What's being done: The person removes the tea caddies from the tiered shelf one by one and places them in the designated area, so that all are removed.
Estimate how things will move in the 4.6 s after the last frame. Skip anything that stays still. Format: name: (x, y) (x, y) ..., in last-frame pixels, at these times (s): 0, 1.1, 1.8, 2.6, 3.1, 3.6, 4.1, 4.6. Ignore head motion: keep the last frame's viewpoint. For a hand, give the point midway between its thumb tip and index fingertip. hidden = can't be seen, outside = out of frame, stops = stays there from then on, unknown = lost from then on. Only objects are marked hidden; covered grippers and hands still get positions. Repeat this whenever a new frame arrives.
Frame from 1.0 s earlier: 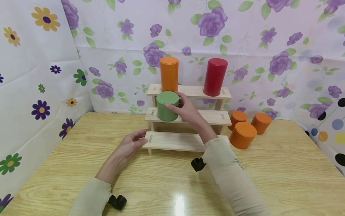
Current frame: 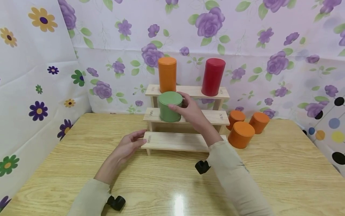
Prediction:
short green tea caddy: (170, 107) (195, 106) (209, 106) (232, 108) (246, 109) (259, 114) (273, 119) (275, 128)
right hand: (171, 99) (196, 97) (209, 98) (232, 100) (246, 102) (261, 106) (275, 112) (278, 121)

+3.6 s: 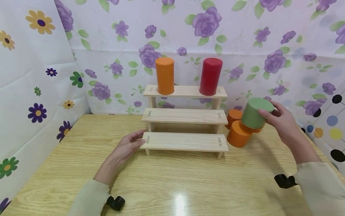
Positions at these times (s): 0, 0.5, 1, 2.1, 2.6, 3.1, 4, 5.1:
short green tea caddy: (257, 113) (270, 118) (271, 129) (261, 138) (262, 138) (259, 140) stops
right hand: (259, 105) (273, 111) (276, 120) (269, 132) (271, 130) (281, 122) (256, 102) (234, 72)

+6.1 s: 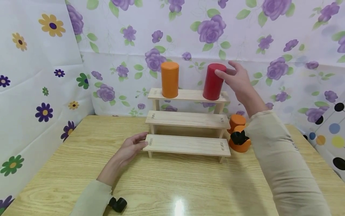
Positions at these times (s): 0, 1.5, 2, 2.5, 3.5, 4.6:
tall red tea caddy: (214, 82) (211, 81) (216, 84) (216, 97) (225, 121) (244, 137)
right hand: (219, 67) (210, 69) (215, 73) (214, 85) (225, 109) (244, 126)

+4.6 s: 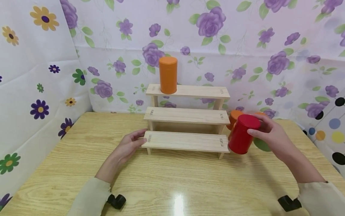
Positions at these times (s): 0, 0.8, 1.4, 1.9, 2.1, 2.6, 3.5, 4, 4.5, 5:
tall red tea caddy: (244, 134) (251, 145) (251, 149) (252, 150) (252, 150) (252, 150) (250, 153) stops
right hand: (244, 122) (252, 134) (251, 139) (251, 141) (251, 141) (253, 139) (259, 112) (246, 100) (229, 92) (208, 77)

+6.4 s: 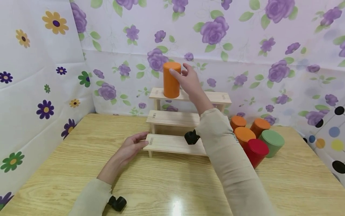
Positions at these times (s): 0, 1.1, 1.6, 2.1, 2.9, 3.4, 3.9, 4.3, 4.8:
tall orange tea caddy: (172, 80) (173, 80) (186, 79) (198, 89) (225, 109) (246, 113) (260, 116) (270, 120) (281, 125)
right hand: (176, 68) (173, 67) (184, 67) (196, 78) (226, 97) (248, 103) (263, 106) (273, 110) (284, 116)

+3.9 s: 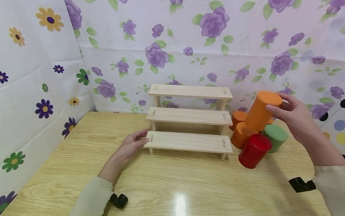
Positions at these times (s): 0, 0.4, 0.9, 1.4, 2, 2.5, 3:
tall orange tea caddy: (263, 111) (273, 115) (284, 120) (298, 131) (291, 147) (288, 154) hidden
right hand: (265, 101) (276, 105) (288, 111) (304, 122) (295, 138) (292, 146) unknown

